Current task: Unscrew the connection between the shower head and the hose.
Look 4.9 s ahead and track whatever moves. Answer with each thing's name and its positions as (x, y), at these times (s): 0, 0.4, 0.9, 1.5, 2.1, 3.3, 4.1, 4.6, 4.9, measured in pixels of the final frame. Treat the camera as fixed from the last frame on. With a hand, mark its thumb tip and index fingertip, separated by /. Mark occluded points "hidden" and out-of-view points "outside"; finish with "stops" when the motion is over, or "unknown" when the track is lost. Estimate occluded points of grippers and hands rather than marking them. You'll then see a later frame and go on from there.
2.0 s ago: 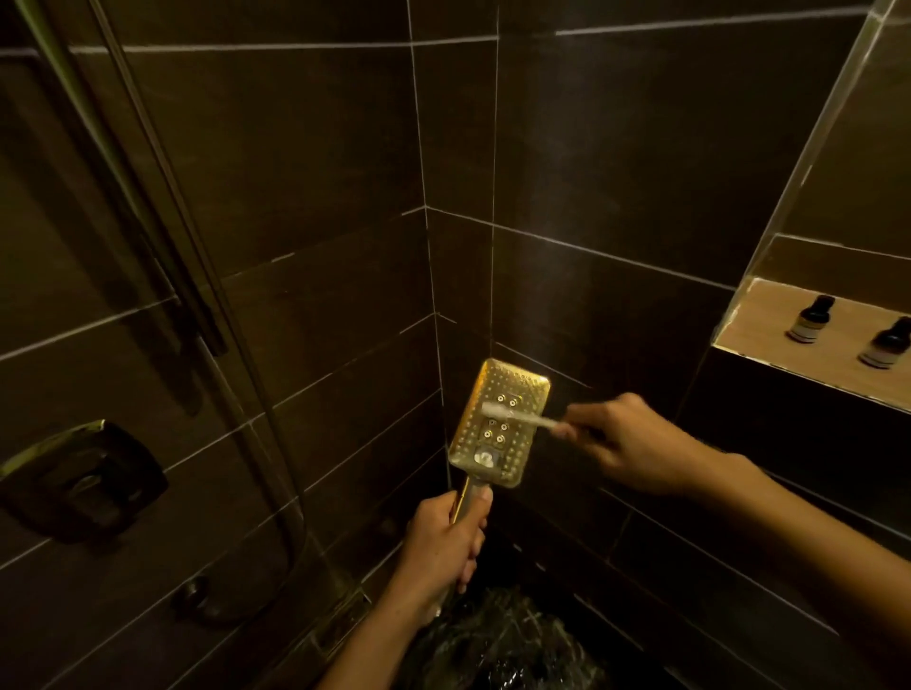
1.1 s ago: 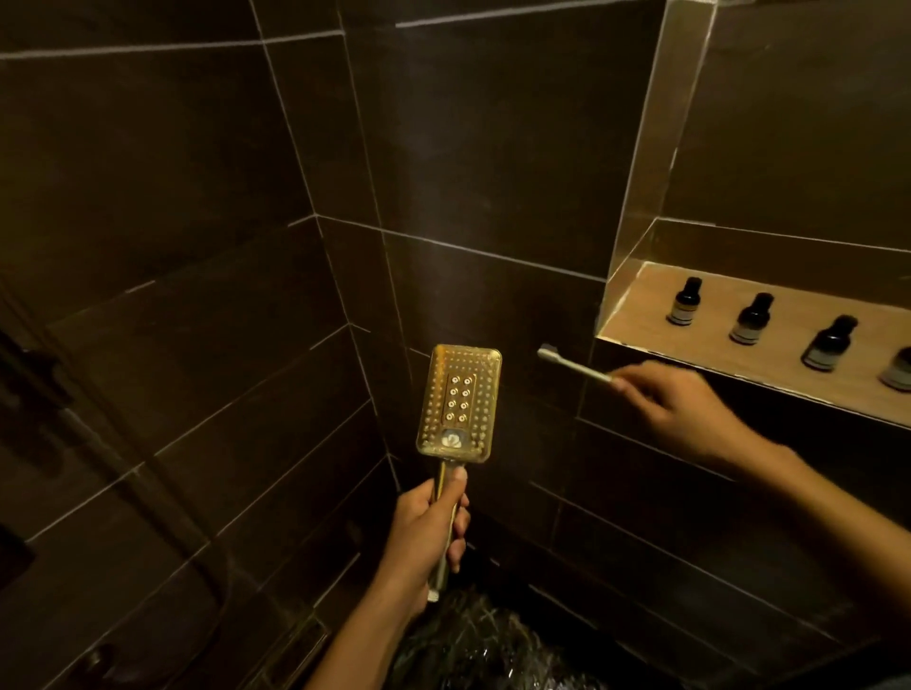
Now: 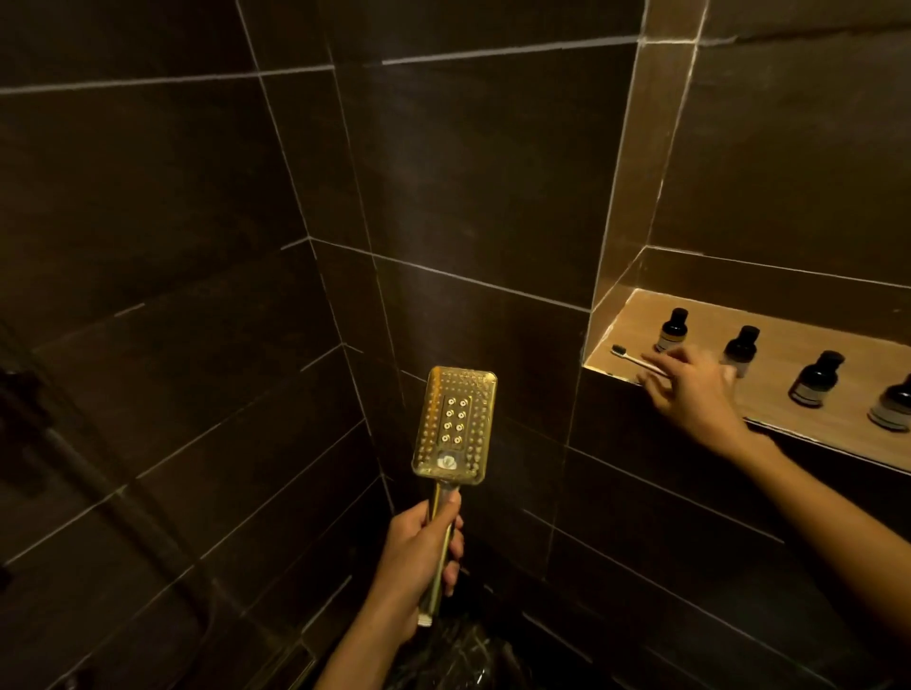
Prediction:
rectangular metal shower head: (453, 441) (381, 396) (178, 311) outside outside (14, 216) (50, 407) (59, 423) (133, 422)
white toothbrush: (665, 374) (675, 359) stops
flexible metal shower hose: (128, 477) (128, 477) (128, 477) (128, 477) outside outside outside outside outside
left hand: (459, 493)/(466, 525) (398, 486)/(402, 486) (198, 450)/(213, 451) outside outside outside outside outside outside
right hand: (642, 383)/(643, 362) (373, 444)/(371, 447) (163, 373)/(154, 364) outside outside (31, 304)/(29, 298) (24, 463)/(65, 462) (14, 488)/(81, 476) (135, 475)/(131, 481)

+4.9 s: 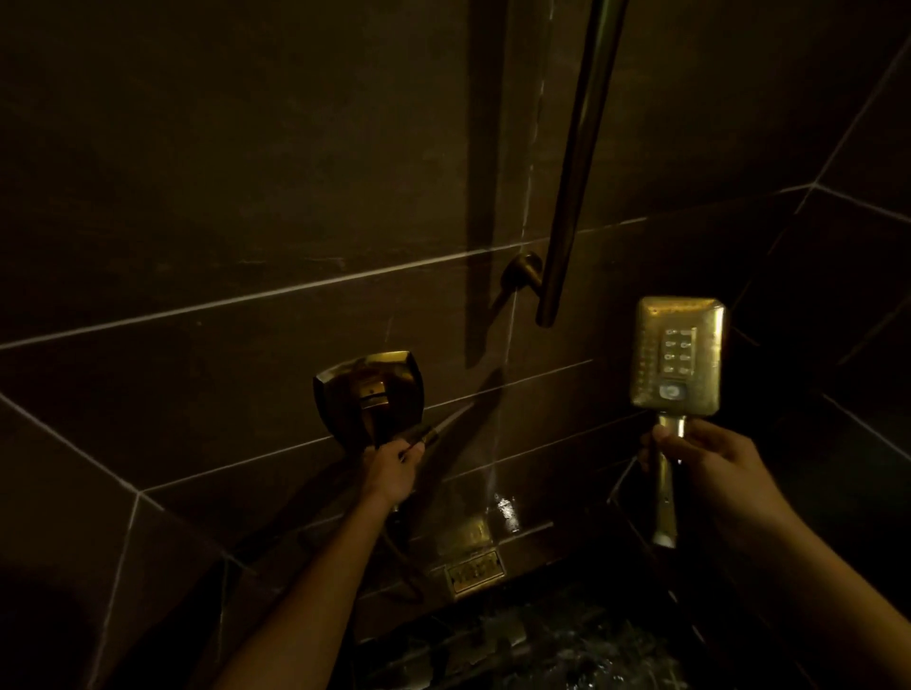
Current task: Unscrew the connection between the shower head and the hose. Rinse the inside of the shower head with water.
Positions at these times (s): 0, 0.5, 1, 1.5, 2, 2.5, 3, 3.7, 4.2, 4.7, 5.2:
rectangular metal shower head: (676, 370) (697, 446) (767, 461) (785, 466) (794, 458) (791, 451) (792, 451) (818, 452) (835, 437) (846, 439) (827, 431)
flexible metal shower hose: (400, 562) (602, 478) (642, 611) (742, 435) (745, 424) (721, 427) (732, 442) (780, 446) (829, 450) (815, 417) (761, 418)
left hand: (418, 444)/(419, 461) (629, 476)/(617, 502) (748, 479)/(728, 486) (765, 437)/(740, 440) (770, 430)/(746, 435) (743, 427)/(721, 433) (756, 446)/(740, 458) (805, 450)/(777, 454) (857, 459)/(829, 463) (841, 422)/(808, 423) (783, 428)/(759, 432)
right hand: (661, 430)/(647, 432) (695, 482)/(676, 485) (763, 502)/(738, 499) (787, 514)/(766, 508) (794, 505)/(769, 504) (790, 499)/(768, 498) (792, 497)/(771, 499) (811, 504)/(796, 511) (826, 495)/(813, 505) (830, 494)/(811, 499) (825, 476)/(801, 474)

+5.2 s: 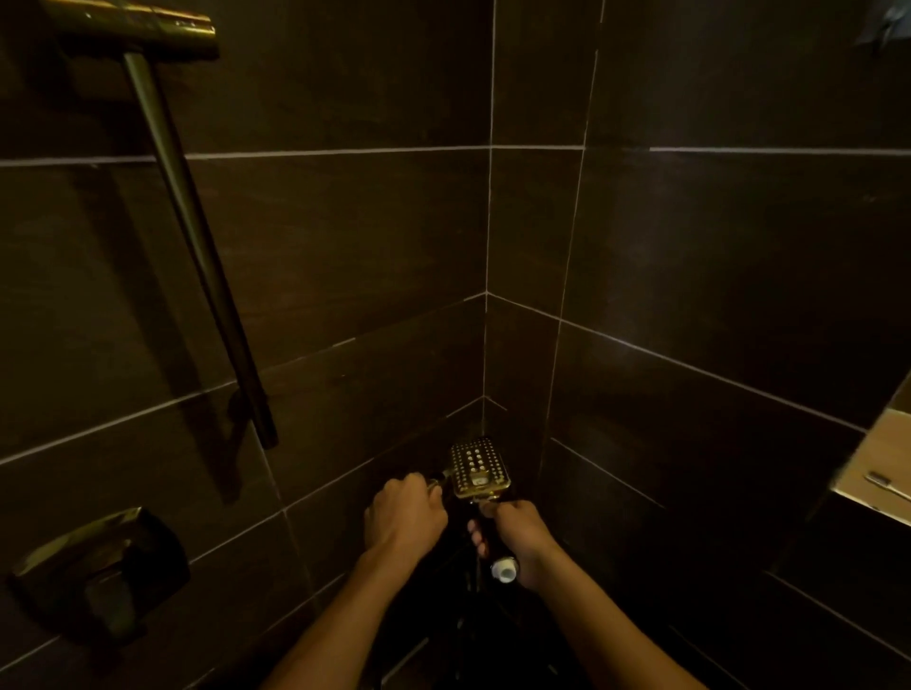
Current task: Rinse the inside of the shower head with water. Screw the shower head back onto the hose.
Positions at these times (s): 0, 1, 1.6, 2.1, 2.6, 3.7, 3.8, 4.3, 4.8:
rectangular metal shower head: (480, 475) (481, 468) (489, 456) (454, 456) (397, 468) (389, 384) (401, 365) (470, 350) (511, 352)
flexible metal shower hose: (437, 479) (461, 453) (451, 473) (336, 519) (198, 589) outside outside outside outside
metal faucet lever: (111, 603) (111, 603) (111, 603) (111, 603) (85, 598) (111, 601) stops
left hand: (440, 484)/(431, 492) (465, 457)/(455, 465) (451, 476)/(446, 486) (340, 519)/(331, 538) (196, 593)/(187, 613) (205, 605)/(200, 629) (218, 601)/(215, 628) (302, 578)/(313, 588) (428, 574)/(438, 579)
right hand: (485, 512)/(471, 515) (483, 506)/(469, 511) (491, 491)/(478, 496) (458, 488)/(448, 493) (402, 502)/(390, 515) (387, 430)/(386, 433) (396, 415)/(393, 414) (463, 403)/(456, 388) (512, 410)/(502, 392)

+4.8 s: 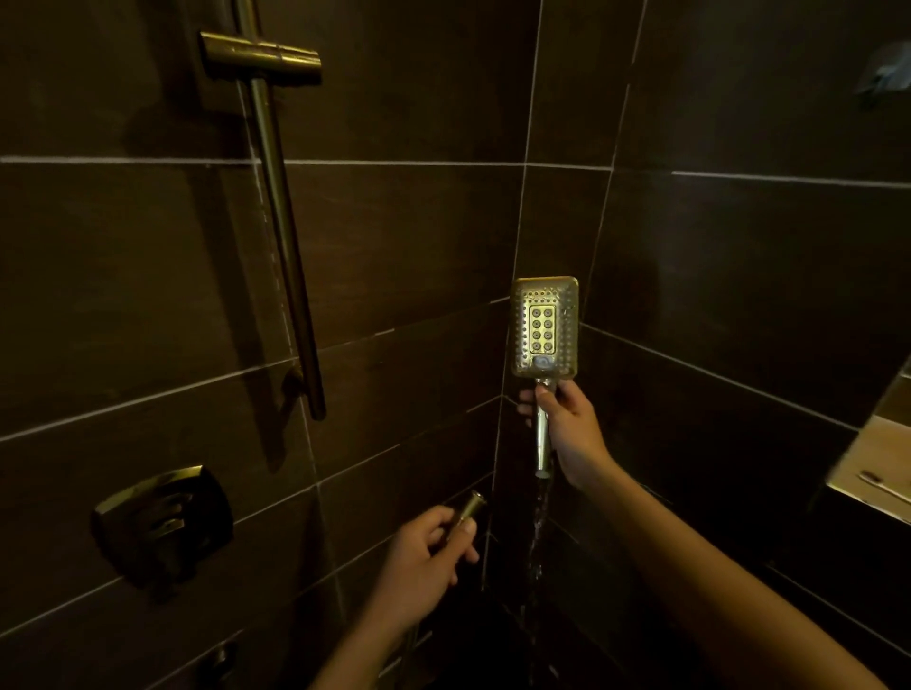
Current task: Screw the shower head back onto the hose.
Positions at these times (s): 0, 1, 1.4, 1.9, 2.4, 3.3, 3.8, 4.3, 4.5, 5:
rectangular metal shower head: (544, 341) (542, 306) (533, 302) (533, 299) (551, 298) (510, 323) (536, 336) (541, 347) (549, 343) (522, 342)
flexible metal shower hose: (411, 640) (463, 607) (484, 596) (488, 576) (518, 585) (497, 584) (497, 597) (498, 608) (498, 606) (499, 619)
left hand: (469, 521)/(476, 527) (520, 487)/(523, 493) (532, 484)/(535, 481) (529, 467)/(524, 452) (541, 486)/(552, 482) (522, 498)/(529, 490) (524, 518)/(531, 512) (522, 521)/(526, 519) (521, 528)/(524, 520) (525, 530)/(533, 530)
right hand: (542, 392)/(533, 377) (539, 361)/(532, 342) (531, 356)/(522, 338) (526, 354)/(514, 340) (532, 361)/(515, 346) (530, 391)/(511, 375) (515, 413)/(504, 404) (509, 413)/(498, 417) (517, 418)/(498, 398) (506, 425)/(498, 411)

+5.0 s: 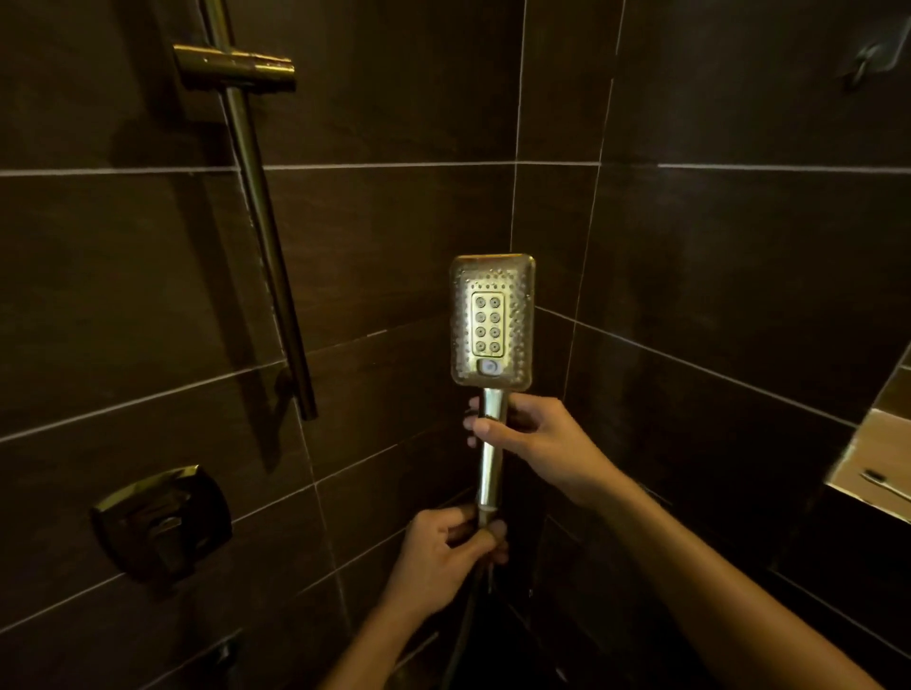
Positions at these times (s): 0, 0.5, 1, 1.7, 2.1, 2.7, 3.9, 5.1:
rectangular metal shower head: (492, 339) (477, 341) (490, 348) (499, 350) (511, 352) (464, 357) (510, 360) (469, 363)
flexible metal shower hose: (468, 616) (460, 624) (456, 630) (447, 652) (439, 667) (458, 668) (448, 665) (442, 667)
left hand: (498, 528)/(506, 527) (499, 524)/(503, 521) (495, 526)/(499, 521) (490, 532)/(494, 525) (496, 537)/(480, 525) (501, 552)/(502, 548) (490, 539)/(492, 533) (481, 550)/(484, 548)
right hand: (476, 422)/(470, 408) (479, 420)/(470, 406) (464, 432)/(484, 421) (468, 446)/(473, 417) (465, 442)/(460, 423) (474, 459)/(466, 440) (467, 447)/(475, 425) (452, 441)/(459, 427)

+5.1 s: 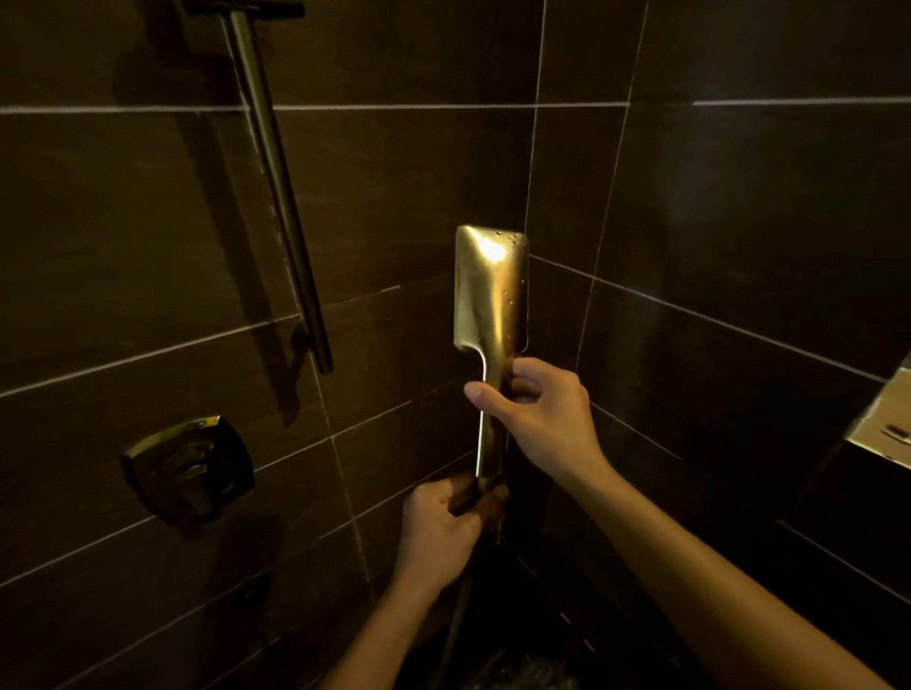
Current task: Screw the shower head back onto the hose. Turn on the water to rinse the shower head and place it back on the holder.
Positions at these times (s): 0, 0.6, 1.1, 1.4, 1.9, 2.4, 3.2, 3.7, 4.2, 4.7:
rectangular metal shower head: (491, 309) (497, 310) (516, 320) (549, 317) (586, 326) (646, 350) (588, 360) (479, 383) (498, 391) (513, 402)
flexible metal shower hose: (463, 598) (463, 597) (462, 610) (496, 622) (533, 643) (559, 637) (600, 627) (473, 619) (442, 592) (451, 618)
left hand: (500, 494)/(503, 492) (496, 499)/(500, 502) (498, 513)/(503, 528) (544, 540)/(553, 560) (584, 541)/(579, 545) (634, 531)/(624, 525) (659, 561)/(643, 547) (282, 471)/(289, 479) (221, 501)/(215, 503) (208, 512)/(195, 500)
right hand: (474, 387)/(480, 374) (475, 391)/(466, 397) (483, 402)/(483, 401) (488, 384)/(494, 408) (525, 394)/(545, 417) (598, 407)/(613, 426) (577, 429)/(572, 441) (485, 418)/(485, 424) (491, 425)/(507, 431) (511, 440)/(528, 444)

